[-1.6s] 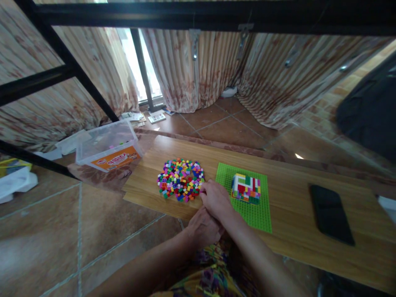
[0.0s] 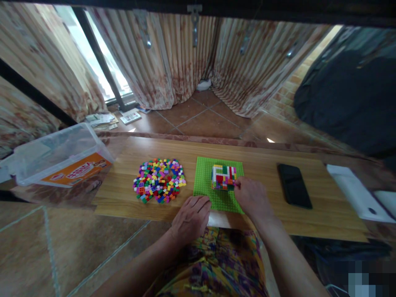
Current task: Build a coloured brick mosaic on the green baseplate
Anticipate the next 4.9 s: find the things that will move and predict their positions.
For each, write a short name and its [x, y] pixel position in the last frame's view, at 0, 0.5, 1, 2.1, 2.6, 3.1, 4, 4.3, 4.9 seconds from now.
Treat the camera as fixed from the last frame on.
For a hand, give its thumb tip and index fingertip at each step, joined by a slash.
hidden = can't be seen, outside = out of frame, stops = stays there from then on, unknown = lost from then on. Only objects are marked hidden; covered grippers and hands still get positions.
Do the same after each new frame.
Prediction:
small orange brick: hidden hidden hidden hidden hidden [186, 184] [236, 182] stops
right hand: [239, 185]/[235, 186] [237, 185]/[234, 183] [235, 182]/[236, 182] [239, 180]/[236, 180] [188, 187]/[183, 187] [187, 186]/[185, 188] [238, 184]/[234, 180] [238, 184]/[236, 176] [237, 182]/[239, 175]

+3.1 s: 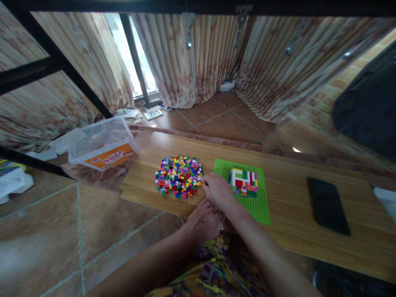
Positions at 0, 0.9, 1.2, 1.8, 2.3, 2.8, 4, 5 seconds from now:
small orange brick: [204, 183] [258, 189] [258, 189] [258, 189] stops
small yellow brick: hidden hidden hidden hidden hidden hidden [183, 187] [224, 184]
left hand: [224, 219]/[228, 214] [225, 215]/[231, 209] [225, 216]/[230, 209] [225, 217]/[229, 210] [226, 216]/[230, 209] [226, 216]/[230, 210] [191, 183]/[195, 182] [226, 185]/[227, 187]
right hand: [205, 185]/[202, 187] [261, 192]/[255, 187] [260, 191]/[258, 183] [260, 189]/[262, 182] [259, 188]/[262, 182] [257, 187]/[259, 182] [263, 188]/[258, 184] [264, 187]/[259, 183]

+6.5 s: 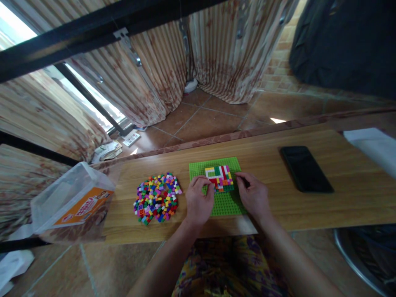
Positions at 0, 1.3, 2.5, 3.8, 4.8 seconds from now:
small light pink brick: hidden [176, 194] [185, 195] [218, 182] [218, 184]
left hand: [211, 184]/[213, 186] [176, 195]/[180, 192] [187, 196]/[189, 197] [219, 185]/[222, 177] [217, 186]/[221, 188]

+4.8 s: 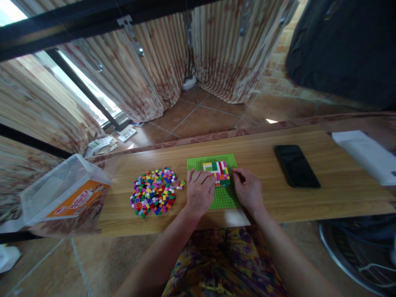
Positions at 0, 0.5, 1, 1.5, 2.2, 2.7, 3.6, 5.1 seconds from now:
left hand: [215, 180]/[218, 182] [216, 185]/[220, 182] [203, 189]/[206, 180] [177, 191]/[179, 188] [183, 190]/[184, 192] [181, 191]/[186, 191] [184, 191]/[188, 193] [159, 183]/[159, 184]

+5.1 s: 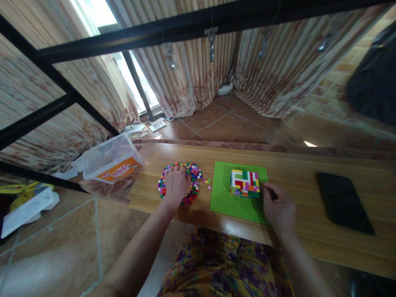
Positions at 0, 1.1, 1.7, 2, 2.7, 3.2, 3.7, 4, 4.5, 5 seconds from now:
small purple brick: hidden [204, 186] [218, 203] [221, 209] [222, 212] [220, 212] [219, 211] [204, 204] [196, 206] [197, 196]
small dark green brick: hidden [207, 184] [222, 204] [225, 210] [224, 212] [223, 211] [222, 212] [214, 200] hidden hidden
left hand: [187, 175]/[186, 175] [208, 190]/[211, 185] [223, 209]/[224, 206] [224, 213]/[228, 210] [221, 216]/[226, 213] [221, 215]/[226, 211] [219, 216]/[220, 212] [206, 208]/[204, 202] [198, 209]/[200, 205] [199, 199]/[201, 197]
right hand: [264, 188]/[261, 185] [266, 187]/[262, 184] [226, 200]/[220, 203] [230, 204]/[224, 216] [228, 203]/[225, 215] [230, 203]/[223, 213] [224, 205]/[222, 214] [217, 194]/[214, 197] [201, 176]/[198, 177] [205, 171]/[199, 172]

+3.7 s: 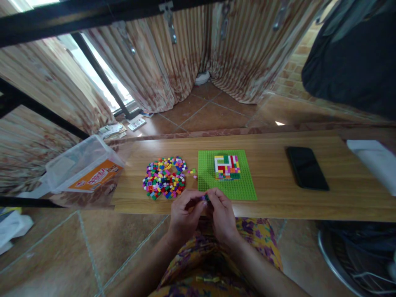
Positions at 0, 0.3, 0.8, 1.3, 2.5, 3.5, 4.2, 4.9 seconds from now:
small purple brick: [204, 198] [189, 195] [183, 198] [183, 189] [222, 177] [221, 174] [220, 177] [220, 177]
small dark green brick: [207, 198] [198, 189] hidden hidden hidden hidden hidden hidden
left hand: [204, 202]/[205, 199] [192, 198]/[190, 193] [186, 200]/[188, 196] [186, 190]/[188, 189] [222, 177]/[224, 175] [218, 185]/[223, 176] [203, 209]/[209, 207] [203, 213]/[209, 212]
right hand: [208, 191]/[208, 200] [200, 182]/[199, 186] [184, 168]/[181, 170] [187, 163]/[182, 164] [252, 182]/[245, 181] [227, 189]/[218, 175] [214, 193]/[207, 190] [191, 187]/[189, 190]

